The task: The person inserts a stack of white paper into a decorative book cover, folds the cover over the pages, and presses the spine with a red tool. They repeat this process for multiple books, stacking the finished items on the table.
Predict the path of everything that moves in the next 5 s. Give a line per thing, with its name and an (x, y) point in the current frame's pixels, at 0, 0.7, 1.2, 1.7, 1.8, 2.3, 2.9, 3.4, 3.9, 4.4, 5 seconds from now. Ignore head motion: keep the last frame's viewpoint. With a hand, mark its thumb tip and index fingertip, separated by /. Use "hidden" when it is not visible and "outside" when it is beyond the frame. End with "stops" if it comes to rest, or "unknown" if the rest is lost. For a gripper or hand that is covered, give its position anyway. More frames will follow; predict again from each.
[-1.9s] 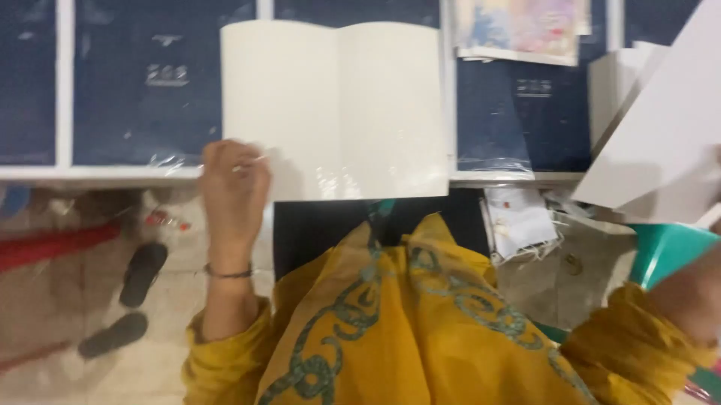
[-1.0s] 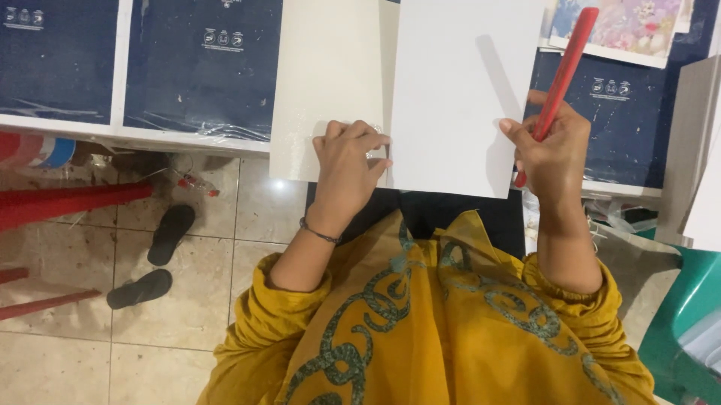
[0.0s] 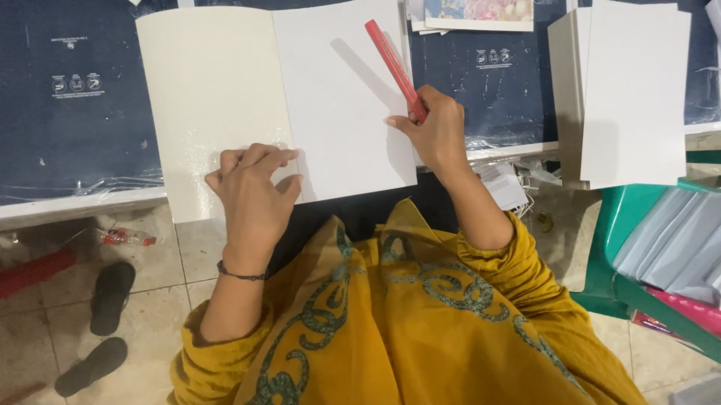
red stick tool: (399, 77) (390, 88) (382, 97) (383, 95) (384, 94) (387, 96) (382, 128) (388, 108) (289, 147) (286, 55) (268, 190)
floral printed cover: (270, 107) (270, 107) (270, 107) (270, 107) (270, 107) (273, 124) (334, 96) (333, 97) (337, 85) (342, 72) (297, 112)
white paper insert: (345, 99) (353, 110) (352, 109) (352, 106) (348, 106) (347, 114) hidden hidden hidden hidden hidden
left hand: (295, 179)/(294, 160) (307, 154)/(299, 116) (306, 147)/(294, 89) (308, 147)/(294, 89) (311, 153)/(309, 114) (232, 190)/(213, 159) (366, 143)/(351, 109) (369, 166)/(364, 127) (386, 222)/(394, 191) (336, 173)/(333, 120) (345, 231)/(348, 191)
right hand: (392, 121)/(411, 114) (395, 126)/(404, 102) (390, 127)/(397, 108) (390, 125)/(399, 107) (391, 125)/(400, 107) (389, 129)/(401, 113) (382, 168)/(393, 111) (411, 133)/(406, 109) (322, 107)/(314, 98) (313, 78)/(303, 64) (242, 174)/(266, 179)

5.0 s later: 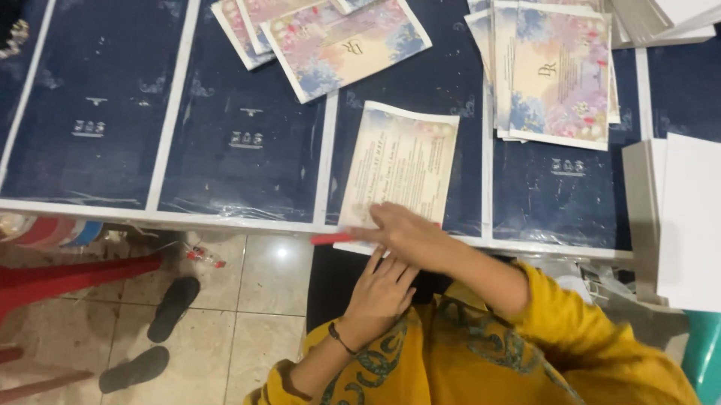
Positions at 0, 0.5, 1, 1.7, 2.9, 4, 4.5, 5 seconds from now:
red stick tool: (366, 236) (378, 210) (469, 178) (555, 170) (521, 211) (477, 169) outside outside
floral printed cover: (399, 180) (397, 180) (421, 185) (564, 148) stops
floral printed cover: (346, 45) (346, 45) (346, 45) (345, 35) (454, 228) (391, 182) (381, 177) (381, 177)
white paper insert: (694, 222) (694, 222) (694, 222) (694, 222) (694, 222) (694, 222) (705, 218) (639, 184)
left hand: (414, 286)/(425, 251) (391, 263)/(395, 241) (405, 261)/(395, 229) (365, 93)/(347, 65) (503, 281)/(473, 251) (283, 197)/(273, 193) (251, 197)/(252, 197) (346, 216)/(353, 207)
right hand: (351, 219)/(365, 227) (383, 193)/(372, 200) (453, 187)/(452, 177) (542, 191)/(550, 179) (491, 234)/(486, 245) (477, 213)/(492, 183) outside (685, 231)/(714, 218)

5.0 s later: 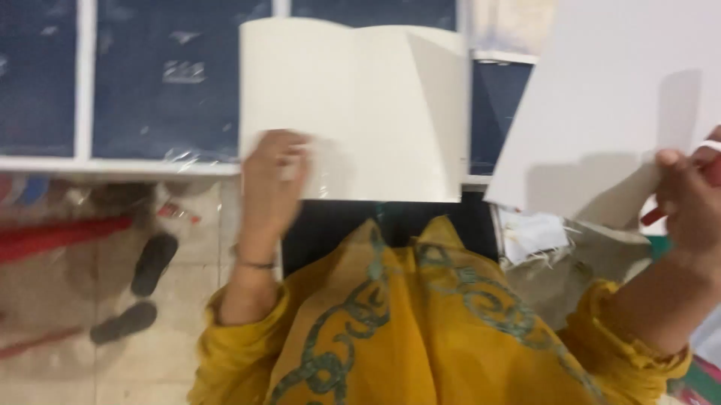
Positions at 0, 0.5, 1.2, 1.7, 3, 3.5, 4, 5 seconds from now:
red stick tool: (696, 183) (503, 98) (484, 83) (462, 89) (505, 80) (337, 105) (412, 101) outside
floral printed cover: (353, 113) (353, 113) (353, 113) (353, 113) (390, 103) outside stops
white paper insert: (620, 101) (408, 103) (410, 104) (409, 111) hidden hidden hidden hidden
left hand: (300, 153)/(306, 142) (351, 172)/(354, 151) (345, 178)/(353, 153) (333, 226)/(345, 204) (423, 197)/(441, 166) (428, 227)/(441, 194) (426, 224)/(438, 203) (371, 163)/(370, 136)
right hand: (661, 151)/(693, 135) (457, 123)/(475, 112) (450, 132)/(473, 119) (445, 138)/(466, 128) (517, 113)/(519, 89) (376, 87)/(365, 84) (385, 103)/(420, 102) (620, 30)/(634, 31)

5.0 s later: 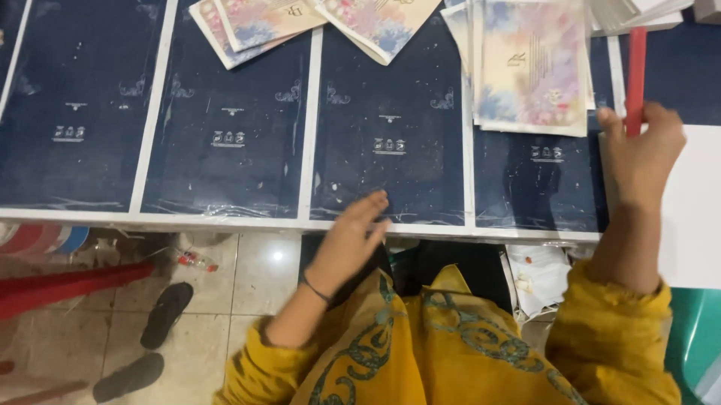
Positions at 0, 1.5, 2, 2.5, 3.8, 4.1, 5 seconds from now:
red stick tool: (635, 85) (497, 167) (518, 184) (472, 218) (509, 199) (507, 204) (463, 191)
floral printed cover: (259, 20) outside (412, 128) (413, 169) (427, 198) (422, 194) (416, 194)
left hand: (388, 219)/(387, 196) outside (323, 127)/(346, 129) (436, 260)/(426, 232) (458, 244)/(435, 228) (457, 241)/(431, 226) (446, 237)/(438, 239)
right hand: (598, 111)/(611, 112) (504, 182)/(516, 169) (520, 176)/(474, 178) (448, 230)/(444, 218) (458, 220)/(458, 218) (453, 216)/(449, 219) (448, 232)/(453, 210)

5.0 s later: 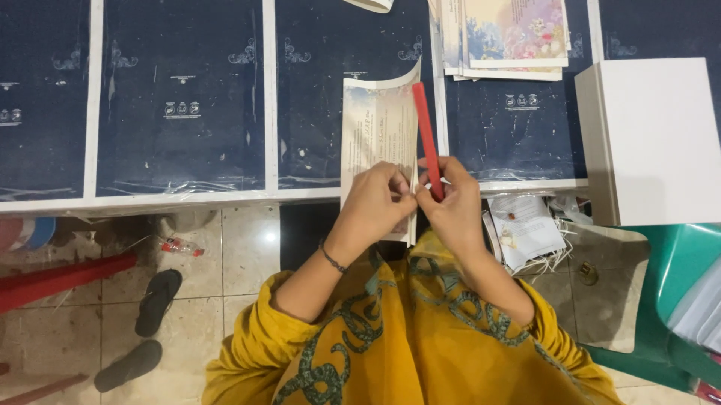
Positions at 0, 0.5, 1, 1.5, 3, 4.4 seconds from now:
red stick tool: (428, 144) (448, 121) (636, 96) outside (459, 118) (425, 132)
floral printed cover: (381, 152) (341, 131) (322, 141) (322, 141) (322, 141) (368, 120)
white paper insert: (662, 141) (662, 141) (662, 141) (664, 146) (380, 121) hidden
left hand: (413, 193)/(405, 196) (235, 174)/(228, 172) (215, 192)/(216, 188) (238, 182)/(235, 172) (332, 194)/(334, 177) (392, 167)/(382, 135)
right hand: (416, 188)/(420, 165) (450, 163)/(453, 147) (588, 133)/(621, 135) (682, 148)/outside (430, 145)/(440, 133) (416, 168)/(425, 139)

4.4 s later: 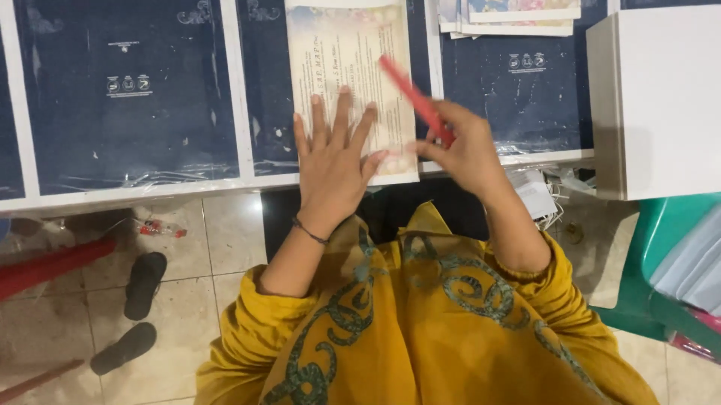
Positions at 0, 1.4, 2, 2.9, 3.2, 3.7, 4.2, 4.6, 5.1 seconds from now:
red stick tool: (419, 104) (301, 35) (385, 15) outside outside (508, 57) outside (490, 75) (446, 119)
floral printed cover: (353, 90) (354, 93) (354, 93) outside outside stops
floral printed cover: hidden outside outside outside outside outside outside (396, 76) (366, 102)
left hand: (383, 148)/(370, 109) (409, 218)/(424, 178) (395, 210)/(405, 178) (321, 124)/(295, 69) outside outside outside (385, 36)/(370, 72) (411, 148)/(398, 142)
right hand: (409, 146)/(419, 112) (303, 46)/(301, 44) (393, 43)/(380, 24) (538, 19)/outside (552, 31)/(559, 31) (503, 68)/(508, 59) outside (460, 89)/(457, 72) (413, 133)/(418, 131)

